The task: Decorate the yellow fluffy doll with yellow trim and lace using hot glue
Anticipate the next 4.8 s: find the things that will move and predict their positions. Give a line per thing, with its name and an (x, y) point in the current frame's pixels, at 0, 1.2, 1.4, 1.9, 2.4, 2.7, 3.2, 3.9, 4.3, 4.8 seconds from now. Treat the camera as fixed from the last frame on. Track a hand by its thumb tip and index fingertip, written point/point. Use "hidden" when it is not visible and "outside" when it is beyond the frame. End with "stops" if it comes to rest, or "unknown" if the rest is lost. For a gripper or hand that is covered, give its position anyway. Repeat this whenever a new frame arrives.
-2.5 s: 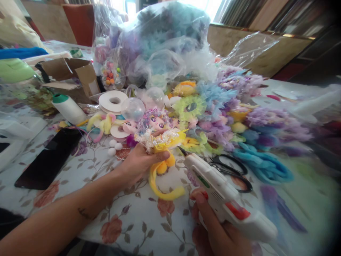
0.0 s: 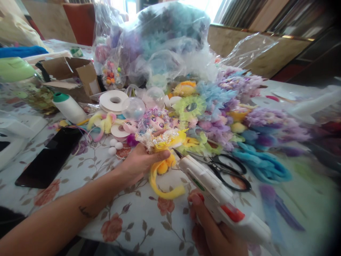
white hot glue gun: (218, 197) (220, 195) (222, 194) (221, 191) hidden outside (331, 191) stops
left hand: (173, 150)/(172, 141) (171, 149)/(170, 138) (171, 150)/(169, 135) (171, 149)/(169, 134) (176, 154)/(173, 141) (176, 157)/(172, 143) (177, 154)/(173, 137) (169, 152)/(169, 138) (167, 149)/(169, 146) (170, 152)/(173, 136)
right hand: (192, 195)/(194, 220) (192, 193)/(195, 220) (194, 190)/(194, 216) (194, 189)/(196, 219) (285, 201)/(282, 209) (330, 197)/(330, 203) unknown

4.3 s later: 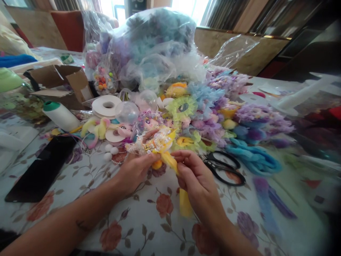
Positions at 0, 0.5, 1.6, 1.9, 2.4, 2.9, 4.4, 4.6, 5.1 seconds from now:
yellow fluffy doll piece with lace, trim and pompoms: (156, 145) (158, 146) (161, 149) (161, 149) (162, 150) (164, 151) stops
left hand: (162, 151)/(163, 147) (164, 153)/(167, 137) (170, 162)/(173, 159) (168, 163)/(170, 161) (166, 161)/(171, 160) (173, 171)/(179, 149) (173, 167)/(176, 145) (172, 168)/(177, 153) (172, 168)/(176, 155)
right hand: (175, 163)/(172, 156) (176, 170)/(171, 156) (179, 175)/(170, 169) (170, 170)/(169, 168) (172, 169)/(170, 169) (173, 172)/(168, 169) (177, 167)/(176, 168) (176, 167)/(178, 169) (176, 166)/(179, 172)

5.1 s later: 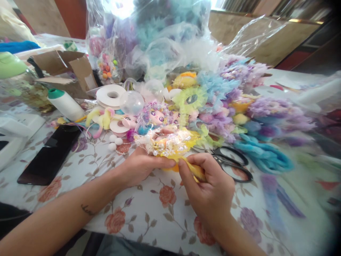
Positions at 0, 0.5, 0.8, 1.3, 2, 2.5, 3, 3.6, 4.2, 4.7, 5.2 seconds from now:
left hand: (179, 160)/(183, 147) (178, 163)/(181, 146) (179, 160)/(182, 140) (180, 165)/(185, 144) (175, 164)/(178, 148) (178, 162)/(184, 142) (176, 158)/(175, 131) (172, 157)/(173, 135) (174, 159)/(176, 139) (178, 158)/(184, 139) (178, 159)/(182, 147)
right hand: (182, 159)/(186, 165) (182, 160)/(186, 167) (182, 160)/(186, 164) (182, 165)/(183, 169) (183, 164)/(187, 173) (180, 159)/(188, 170) (178, 157)/(187, 168) (174, 158)/(187, 164) (176, 160)/(189, 133) (179, 159)/(187, 135) (184, 150)/(187, 139)

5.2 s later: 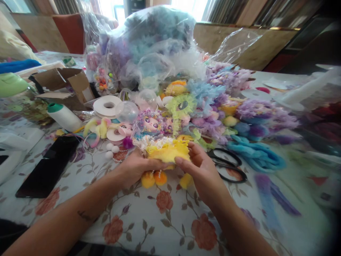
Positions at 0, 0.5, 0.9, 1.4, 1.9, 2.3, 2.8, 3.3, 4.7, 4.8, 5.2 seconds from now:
yellow fluffy doll piece with lace, trim and pompoms: (166, 153) (163, 154) (164, 155) (165, 153) (167, 160) (167, 161) (168, 161) (176, 152) stops
left hand: (170, 163)/(175, 151) (170, 161)/(177, 152) (169, 165)/(173, 151) (171, 163)/(175, 151) (175, 179)/(179, 159) (174, 164)/(177, 152) (172, 163)/(177, 153) (165, 147)/(168, 141) (166, 150)/(171, 146) (167, 152)/(172, 146) (168, 154)/(166, 154)
right hand: (175, 155)/(179, 143) (168, 161)/(177, 143) (170, 164)/(179, 145) (174, 160)/(182, 142) (168, 158)/(172, 150) (170, 156)/(175, 158) (171, 156)/(174, 158) (187, 144)/(179, 144) (190, 143)/(181, 142) stops

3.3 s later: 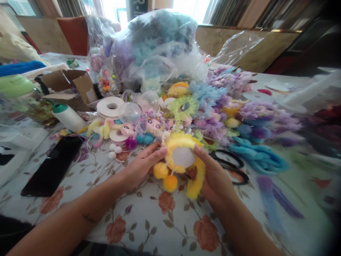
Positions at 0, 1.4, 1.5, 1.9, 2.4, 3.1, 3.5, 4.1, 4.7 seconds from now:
yellow fluffy doll piece with lace, trim and pompoms: (179, 153) (181, 151) (181, 151) (180, 152) (179, 153) (171, 158) stops
left hand: (168, 148)/(171, 142) (169, 151)/(174, 147) (170, 153)/(175, 147) (171, 154)/(169, 155) (171, 153)/(170, 153) (169, 154)/(169, 146) (172, 160)/(170, 152) (171, 157)/(171, 154) (169, 152)/(173, 151)
right hand: (190, 145)/(182, 145) (192, 144)/(184, 144) (192, 144)/(184, 143) (191, 145)/(185, 146) (189, 146)/(184, 146) (173, 161)/(181, 151) (174, 164)/(180, 153) (177, 159)/(179, 148) (178, 156)/(177, 151)

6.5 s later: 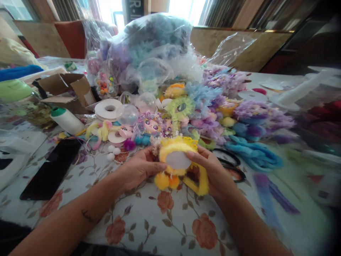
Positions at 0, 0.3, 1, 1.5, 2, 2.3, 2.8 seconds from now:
yellow fluffy doll piece with lace, trim and pompoms: (176, 155) (177, 156) (185, 153) (182, 159) (177, 162) (172, 159) (164, 150)
left hand: (171, 164)/(170, 150) (170, 168)/(162, 136) (167, 160)/(157, 130) (173, 170)/(168, 140) (175, 165)/(184, 155) (173, 161)/(179, 153) (166, 156)/(169, 147)
right hand: (185, 151)/(181, 146) (181, 161)/(184, 149) (183, 159)/(189, 140) (182, 167)/(187, 143) (177, 169)/(179, 144) (176, 167)/(178, 142) (172, 161)/(179, 153)

